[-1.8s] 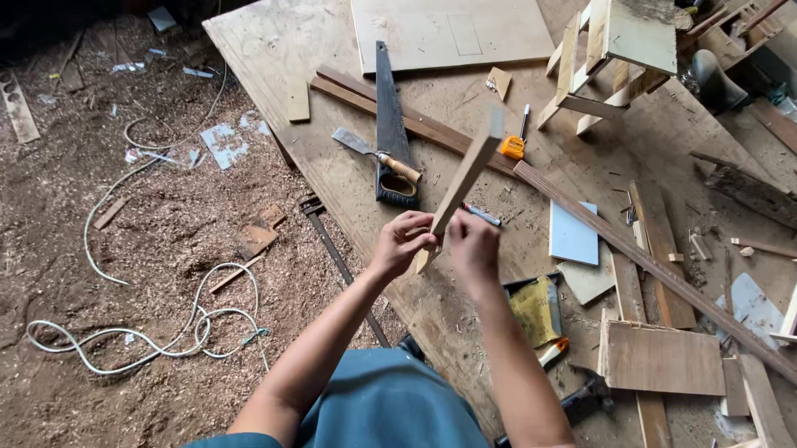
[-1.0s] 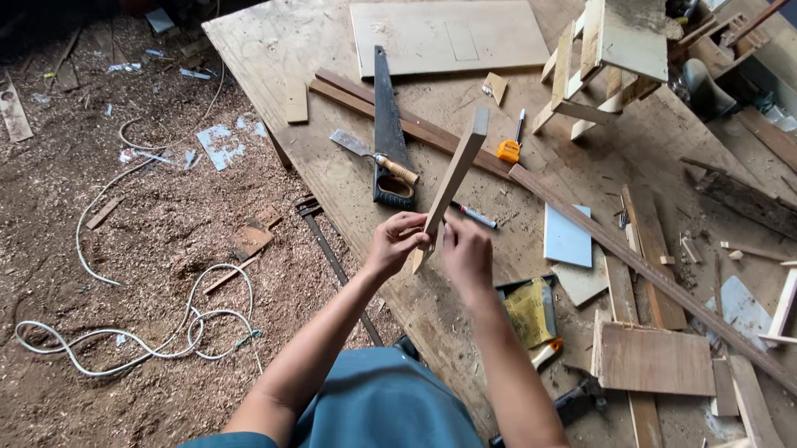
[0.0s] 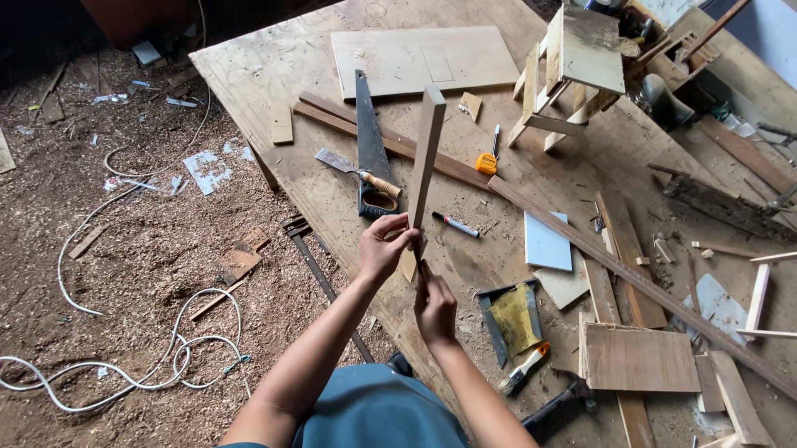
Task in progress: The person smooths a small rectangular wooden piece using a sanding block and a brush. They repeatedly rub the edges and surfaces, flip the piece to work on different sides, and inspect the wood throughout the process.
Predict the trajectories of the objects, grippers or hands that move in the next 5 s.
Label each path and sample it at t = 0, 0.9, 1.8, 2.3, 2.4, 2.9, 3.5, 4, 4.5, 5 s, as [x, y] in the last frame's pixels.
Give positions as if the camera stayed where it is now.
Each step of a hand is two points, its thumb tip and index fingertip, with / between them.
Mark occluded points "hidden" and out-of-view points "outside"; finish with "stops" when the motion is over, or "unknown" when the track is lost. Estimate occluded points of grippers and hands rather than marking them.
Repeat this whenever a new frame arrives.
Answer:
wooden plank with black line pattern: [423, 178] [397, 200] [405, 196] [446, 206] [454, 199] [449, 193] [427, 184] [439, 183] [441, 174] [426, 169]
small folded dark red sandpaper: [418, 256] [433, 232] [441, 226] [444, 256] [449, 250] [450, 244] [448, 254] [456, 244] [441, 247] [425, 238]
left hand: [415, 230]/[409, 214] [428, 240]/[423, 220] [426, 242]/[427, 221] [442, 254]/[444, 235] [443, 249]/[445, 231] [442, 246]/[444, 227] [441, 232]/[430, 203] [444, 235]/[432, 205] [433, 235]/[428, 198] [415, 227]/[411, 189]
right hand: [423, 275]/[422, 260] [423, 252]/[427, 235] [439, 244]/[437, 230] [444, 257]/[445, 240] [454, 259]/[454, 240] [455, 256]/[455, 236] [448, 267]/[449, 252] [446, 257]/[455, 240] [437, 259]/[442, 241] [424, 253]/[433, 239]

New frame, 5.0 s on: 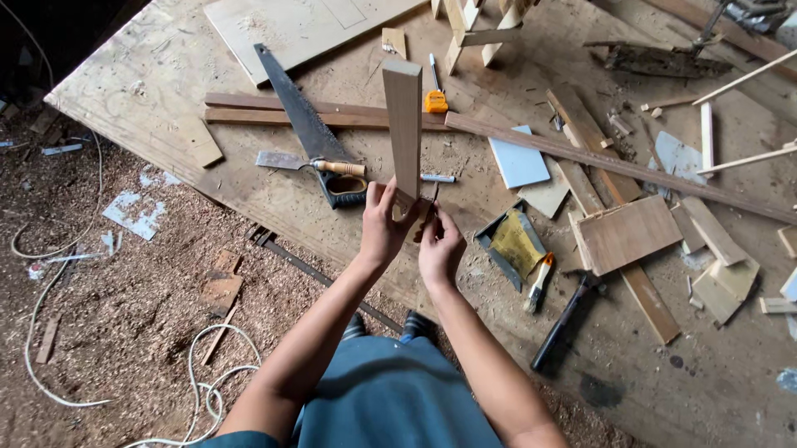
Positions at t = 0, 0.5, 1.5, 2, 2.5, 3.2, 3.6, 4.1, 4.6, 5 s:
wooden plank with black line pattern: [405, 143] [401, 143] [488, 163] [531, 169] [510, 159] [504, 149] [509, 148] [500, 148] [517, 169] [510, 173]
small folded dark red sandpaper: [430, 212] [423, 218] [508, 222] [500, 224] stops
gray sandpaper sheet with yellow back: [513, 244] [513, 244] [513, 244] [513, 244] [513, 244] [529, 218] [510, 204] [522, 201] [530, 184] [522, 195]
left hand: [417, 206]/[399, 170] [414, 207]/[401, 171] [479, 229]/[476, 191] [516, 228]/[517, 199] [501, 215]/[505, 182] [498, 202]/[501, 168] [497, 199]/[501, 167] [494, 201]/[491, 177] [494, 212]/[498, 189] [489, 212]/[494, 191]
right hand: [431, 224]/[434, 207] [422, 228]/[420, 213] [504, 239]/[511, 223] [514, 255]/[513, 251] [512, 235]/[520, 227] [533, 229]/[526, 216] [513, 235]/[517, 199] [507, 225]/[502, 197] [503, 210]/[491, 204] [495, 211]/[489, 201]

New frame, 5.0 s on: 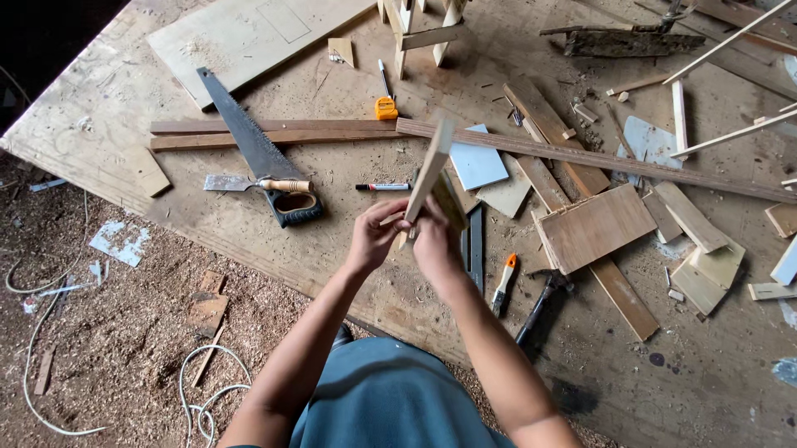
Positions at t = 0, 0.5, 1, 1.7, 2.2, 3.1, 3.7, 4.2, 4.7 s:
wooden plank with black line pattern: [425, 179] [428, 175] [398, 170] [346, 170] [351, 170] [281, 146] [279, 180] [359, 199] [387, 196]
gray sandpaper sheet with yellow back: [446, 200] [449, 198] [417, 197] [411, 196] [404, 181] [401, 183] [391, 193] [417, 169] [392, 144]
left hand: [407, 221]/[410, 200] [407, 221]/[410, 198] [403, 221]/[397, 189] [367, 211]/[369, 192] [366, 213]/[372, 195] [334, 194]/[333, 183] [265, 184]/[267, 180] [332, 239]/[336, 227] [378, 194]/[375, 179]
right hand: [413, 220]/[407, 210] [421, 216]/[414, 197] [414, 215]/[411, 181] [402, 228]/[398, 195] [399, 227]/[389, 196] [390, 236]/[386, 201] [401, 234]/[421, 209] [434, 205]/[443, 194] [423, 181]/[425, 156]

